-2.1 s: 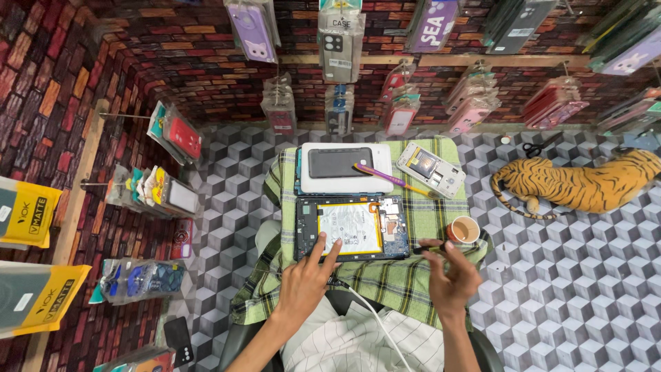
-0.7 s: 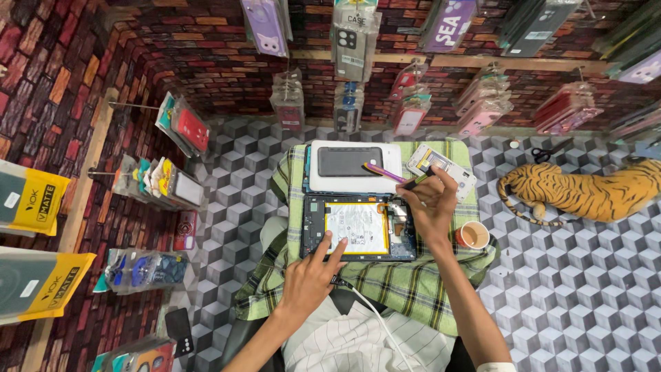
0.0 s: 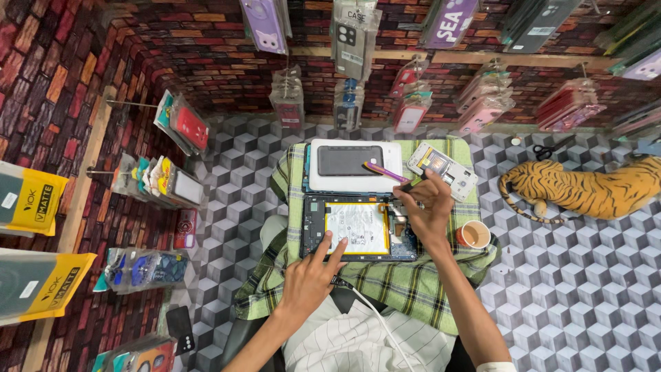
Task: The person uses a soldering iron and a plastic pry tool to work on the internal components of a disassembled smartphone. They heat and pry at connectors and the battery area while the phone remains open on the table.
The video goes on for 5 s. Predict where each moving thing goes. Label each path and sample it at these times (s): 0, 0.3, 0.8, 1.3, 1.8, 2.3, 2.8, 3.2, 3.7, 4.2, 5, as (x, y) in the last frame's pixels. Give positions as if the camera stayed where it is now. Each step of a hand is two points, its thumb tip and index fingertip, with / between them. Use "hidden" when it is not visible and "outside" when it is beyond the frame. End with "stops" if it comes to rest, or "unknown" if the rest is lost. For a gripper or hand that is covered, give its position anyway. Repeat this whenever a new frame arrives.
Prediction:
black and yellow precision screwdriver: (411, 186) (406, 186) (396, 186) (397, 185) (399, 181) (407, 178) (408, 180) (402, 179) (400, 184) (390, 189) (400, 185)
right hand: (399, 189)/(429, 163) (396, 191)/(421, 164) (389, 192)/(403, 166) (383, 191)/(407, 160) (391, 186)/(408, 156) (391, 183)/(418, 151) (396, 181)/(421, 153) (393, 185)/(412, 156) (383, 192)/(409, 163) (389, 189)/(394, 164) (389, 192)/(402, 165)

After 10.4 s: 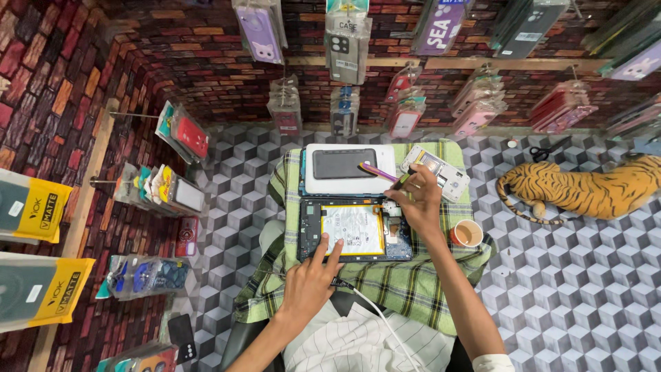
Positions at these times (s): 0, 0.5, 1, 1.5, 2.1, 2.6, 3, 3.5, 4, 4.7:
soldering iron with white cord: (336, 282) (367, 255) (376, 257) (373, 269) stops
left hand: (338, 269)/(338, 242) (364, 253)/(368, 214) (380, 249)/(380, 212) (374, 274)/(374, 224) (371, 272)/(378, 220) (365, 272)/(375, 220) stops

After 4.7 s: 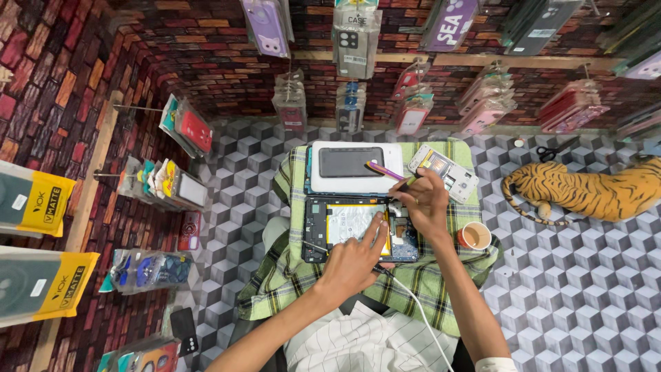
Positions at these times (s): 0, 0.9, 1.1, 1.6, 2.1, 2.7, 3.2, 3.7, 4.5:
black and yellow precision screwdriver: (407, 185) (411, 183) (410, 184) (402, 208) (440, 213) (431, 240) (453, 247) (424, 230) (346, 230)
soldering iron with white cord: (377, 268) (378, 264) (378, 264) (379, 265) (376, 269) (376, 269) (376, 268) (376, 269) (382, 303)
left hand: (370, 272)/(379, 223) (368, 267)/(380, 221) (373, 267)/(380, 221) (373, 269)/(381, 223) (381, 270)/(378, 226) (381, 273)/(378, 225) (380, 272)/(378, 223) (360, 269)/(376, 221) (378, 292)/(369, 263)
right hand: (398, 190)/(416, 163) (400, 190)/(424, 165) (400, 191)/(422, 167) (395, 201)/(403, 190) (422, 223)/(461, 205) (419, 245)/(454, 233) (435, 249)/(476, 244) (407, 239)/(444, 225) (346, 246)/(350, 214)

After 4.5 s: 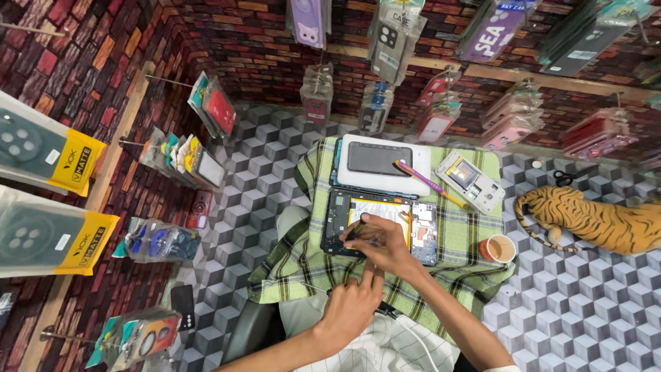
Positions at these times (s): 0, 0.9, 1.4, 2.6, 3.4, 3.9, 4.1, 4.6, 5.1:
black and yellow precision screwdriver: (354, 229) (349, 233) (344, 241) (342, 231) (341, 235) (339, 238) (341, 234) stops
left hand: (378, 295)/(373, 265) (362, 298)/(373, 271) (362, 296)/(368, 281) (370, 286)/(366, 274) (359, 294)/(367, 270) (359, 297)/(367, 271) (359, 296)/(367, 269) (357, 293)/(364, 268) (357, 290)/(363, 272)
right hand: (352, 245)/(361, 213) (346, 246)/(352, 224) (346, 248)/(346, 230) (338, 246)/(339, 219) (340, 248)/(339, 227) (340, 254)/(341, 229) (337, 245)/(338, 220) (337, 247)/(336, 221) (335, 250)/(339, 221)

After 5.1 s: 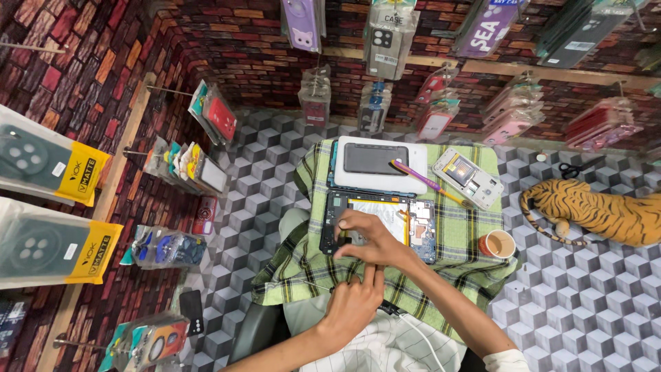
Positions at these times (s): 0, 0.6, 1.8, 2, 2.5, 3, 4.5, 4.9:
soldering iron with white cord: (385, 306) (380, 286) (318, 257) (317, 255) (316, 252) (318, 260) (323, 265) (324, 266)
left hand: (363, 293)/(369, 274) (367, 270)/(368, 269) (326, 262)/(324, 214) (322, 261)/(328, 219) (325, 259)/(329, 222) (311, 259)/(323, 234) (315, 260)/(331, 242) (321, 259)/(327, 245)
right hand: (340, 253)/(342, 224) (338, 245)/(338, 214) (337, 244)/(338, 210) (338, 246)/(337, 216) (335, 251)/(335, 214) (337, 244)/(336, 211) (339, 243)/(341, 214) (338, 241)/(343, 213)

